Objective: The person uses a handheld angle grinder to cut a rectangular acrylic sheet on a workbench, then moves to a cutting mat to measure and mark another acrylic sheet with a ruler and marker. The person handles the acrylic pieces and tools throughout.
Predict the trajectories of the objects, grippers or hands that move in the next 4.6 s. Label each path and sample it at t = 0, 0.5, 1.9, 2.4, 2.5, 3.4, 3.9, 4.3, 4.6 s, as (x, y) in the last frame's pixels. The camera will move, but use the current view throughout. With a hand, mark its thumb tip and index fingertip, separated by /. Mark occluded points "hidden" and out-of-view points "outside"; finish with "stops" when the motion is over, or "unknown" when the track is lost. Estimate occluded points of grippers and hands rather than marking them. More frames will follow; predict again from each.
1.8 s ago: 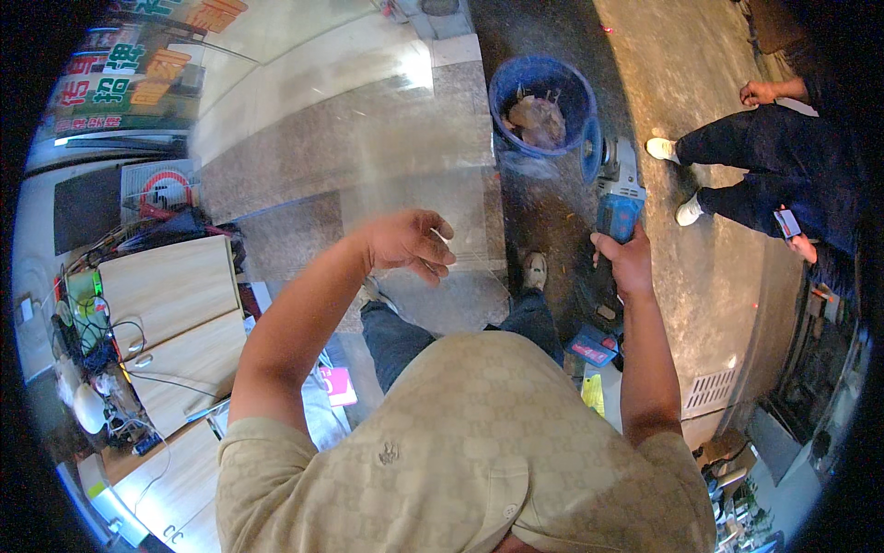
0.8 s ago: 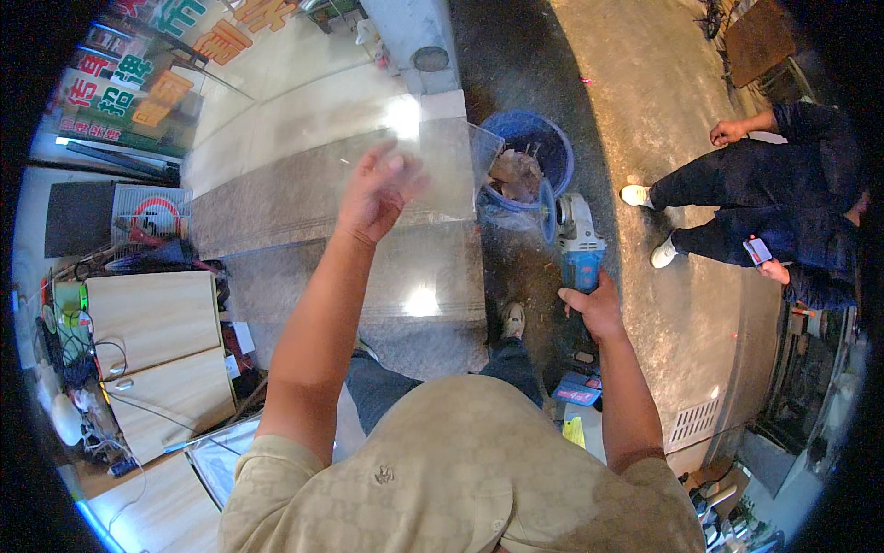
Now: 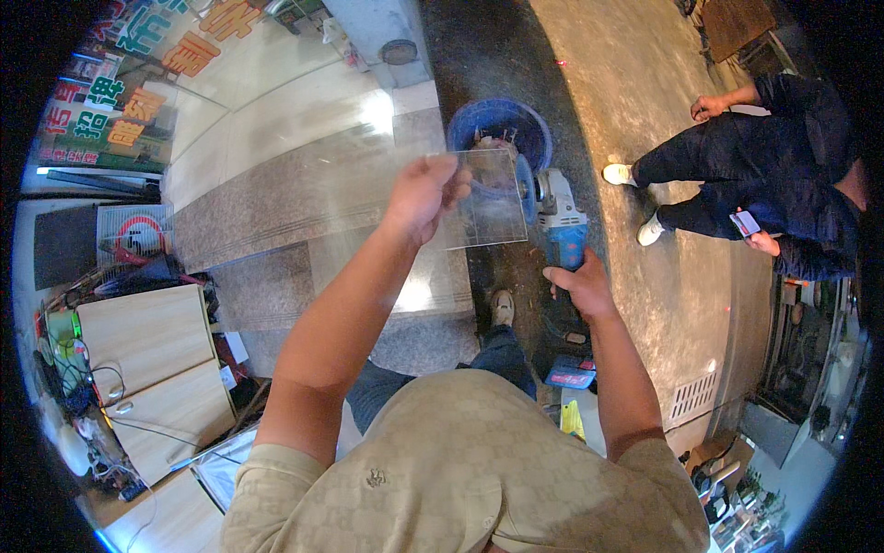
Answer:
small clear acrylic piece: (481, 199) (491, 209) (487, 197) (481, 191) (482, 189) (482, 195) (485, 214) (495, 221) (496, 223)
left hand: (451, 158)/(453, 163) (462, 169)/(464, 175) (459, 157)/(460, 163) (451, 153)/(452, 157) (450, 152)/(451, 156) (450, 157)/(452, 161) (456, 175)/(457, 178) (462, 182)/(463, 186) (464, 182)/(464, 187)
right hand: (546, 271)/(558, 251) (543, 271)/(553, 252) (545, 281)/(559, 258) (548, 287)/(561, 269) (548, 288)/(561, 269) (544, 292)/(559, 267) (542, 286)/(558, 265) stops

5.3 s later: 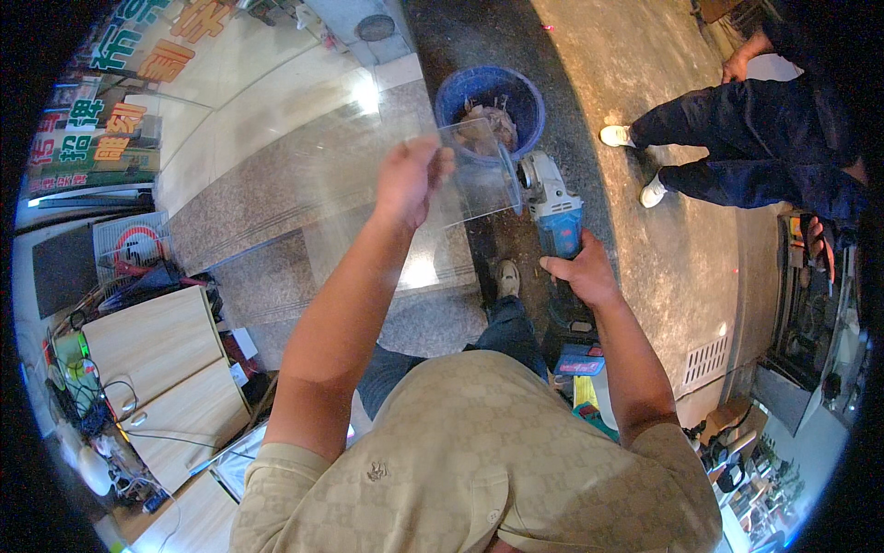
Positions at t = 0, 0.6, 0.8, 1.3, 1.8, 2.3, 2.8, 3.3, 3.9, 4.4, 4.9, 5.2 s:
blue cordless angle grinder: (564, 247) (564, 248) (563, 247) (567, 243) (589, 237) (607, 255) (617, 278) (621, 286) (612, 286) (591, 264) (558, 253) (560, 272)
small clear acrylic piece: (467, 171) (472, 182) (475, 190) (477, 203) (448, 201) (461, 205) (528, 194) (565, 163) (734, 156) hidden hidden hidden
left hand: (431, 138)/(434, 142) (436, 144)/(439, 149) (441, 151)/(444, 156) (441, 165)/(440, 162) (409, 171)/(398, 153) (410, 147)/(426, 167) (527, 134)/(524, 157) (551, 98)/(564, 120) (445, 137)/(462, 146) (263, 378)/(268, 383) (312, 355)/(280, 348) (316, 368)/(288, 364)
right hand: (545, 260)/(560, 238) (546, 260)/(560, 238) (546, 258)/(560, 238) (547, 253)/(567, 222) (570, 244)/(607, 208) (590, 259)/(624, 228) (603, 278)/(633, 256) (608, 290)/(639, 270) (598, 287)/(621, 268) (577, 271)/(598, 253) (546, 264)/(567, 238) (549, 286)/(569, 268)

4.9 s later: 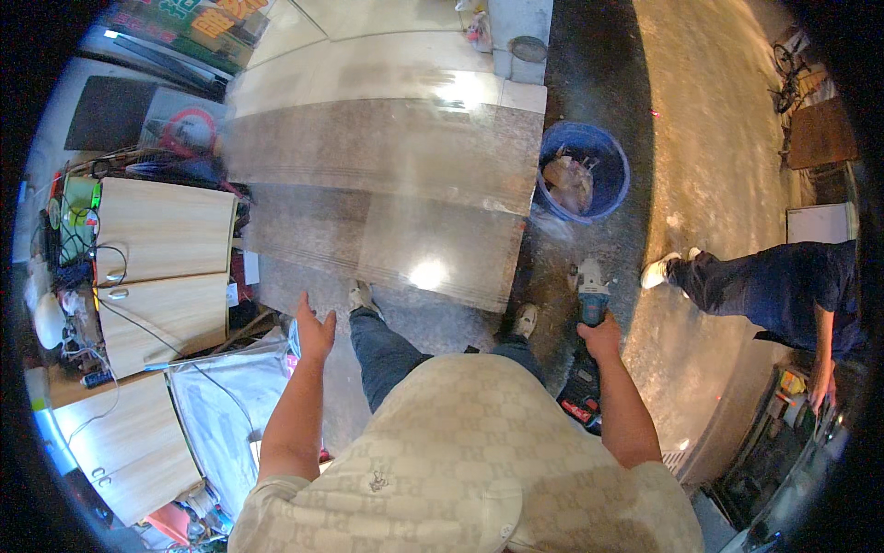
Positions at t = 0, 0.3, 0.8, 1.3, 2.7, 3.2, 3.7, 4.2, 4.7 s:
blue cordless angle grinder: (591, 321) (583, 338) (588, 352) (589, 351) (351, 145) stops
left hand: (331, 314)/(302, 294) (326, 327)/(299, 312) (336, 314)/(310, 303) (351, 319)/(326, 304) (341, 334)/(325, 322) (337, 342)/(321, 330) (339, 351)/(324, 333) (353, 342)/(339, 324) (375, 323)/(368, 310)
right hand: (579, 326)/(604, 311) (571, 345)/(592, 336) (576, 358)/(596, 349) (577, 356)/(597, 342) (362, 138)/(372, 134) (368, 132)/(374, 130) (357, 142)/(375, 138) (534, 198)/(552, 207) (552, 194)/(554, 202)

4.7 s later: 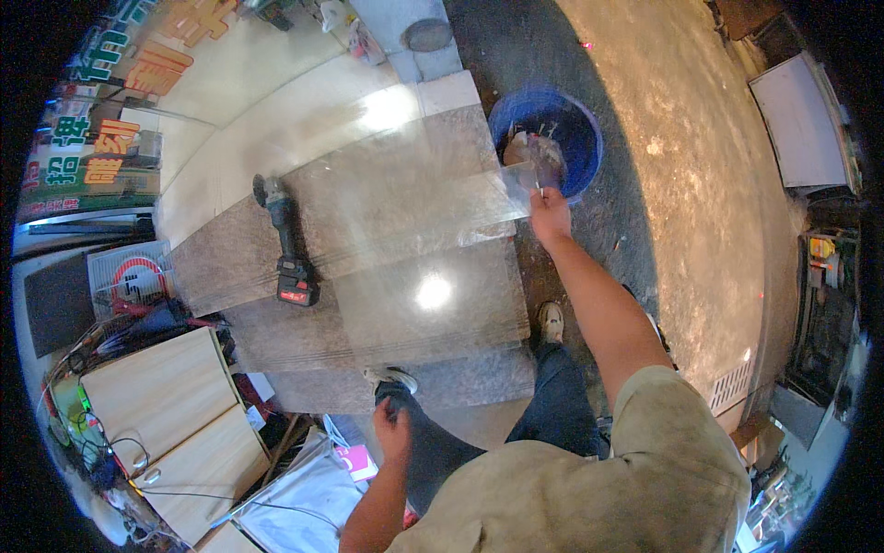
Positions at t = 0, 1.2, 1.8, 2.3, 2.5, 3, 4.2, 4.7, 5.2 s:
long clear acrylic strip: (456, 210) (503, 335) (510, 363) (525, 383) (525, 382) (556, 370) (505, 376) (420, 362) (447, 337)
left hand: (402, 411)/(389, 400) (364, 412)/(368, 396) (356, 425)/(359, 408) (364, 432)/(367, 415) (361, 436)/(366, 420) (377, 458)/(376, 430) (378, 408)/(381, 393) (353, 411)/(362, 405) (375, 371)/(382, 364)
right hand: (528, 192)/(533, 198) (625, 232)/(619, 229) (649, 254)/(631, 257) (670, 250)/(648, 252) (664, 252)/(647, 246) (679, 234)/(694, 203) (640, 277)/(635, 286) (567, 263)/(563, 265) (535, 255)/(530, 264)

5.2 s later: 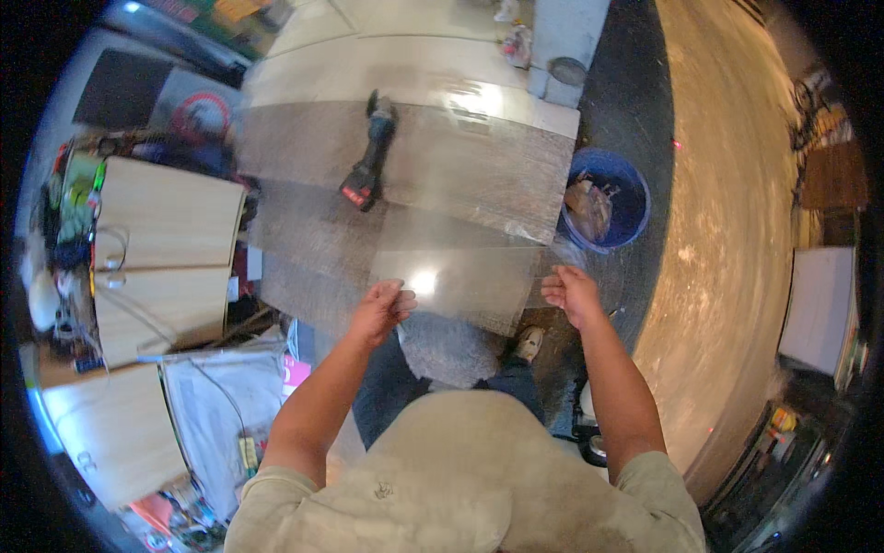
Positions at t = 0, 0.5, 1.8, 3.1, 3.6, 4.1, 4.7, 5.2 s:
blue cordless angle grinder: (374, 152) (374, 152) (590, 289) (611, 291) (599, 313) (604, 326) (608, 325) (601, 316)
long clear acrylic strip: (472, 281) (501, 210) (536, 208) stops
left hand: (394, 284)/(401, 283) (466, 205)/(459, 185) (564, 345)/(566, 302) (543, 304)/(560, 256) (542, 391)/(562, 333) (530, 397)/(562, 340) (535, 396)/(568, 342) (550, 396)/(570, 344)
right hand: (560, 264)/(552, 270) (605, 232)/(607, 233) (617, 298)/(583, 284) (600, 283)/(605, 285) (587, 301)/(594, 303) (621, 328)/(597, 317) (626, 333)/(606, 316) (590, 314)/(596, 316)

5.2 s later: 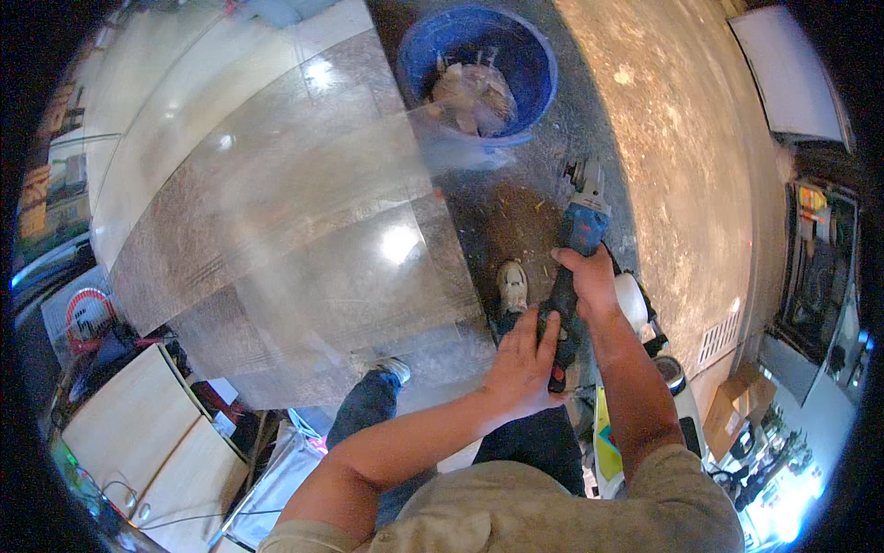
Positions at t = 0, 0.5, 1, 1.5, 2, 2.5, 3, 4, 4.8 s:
blue cordless angle grinder: (572, 270) (554, 252) (552, 250) (552, 255) (555, 257) (556, 250) (559, 253) (552, 232) (544, 212)
left hand: (562, 390)/(551, 312) (418, 184)/(406, 122) stops
right hand: (555, 244)/(566, 237) (533, 246)/(546, 228) (531, 250)/(541, 227) (530, 256)/(540, 234) (533, 259)/(545, 238) (533, 254)/(546, 234) (539, 255)/(550, 235) (533, 235)/(543, 217) (523, 214)/(535, 195)

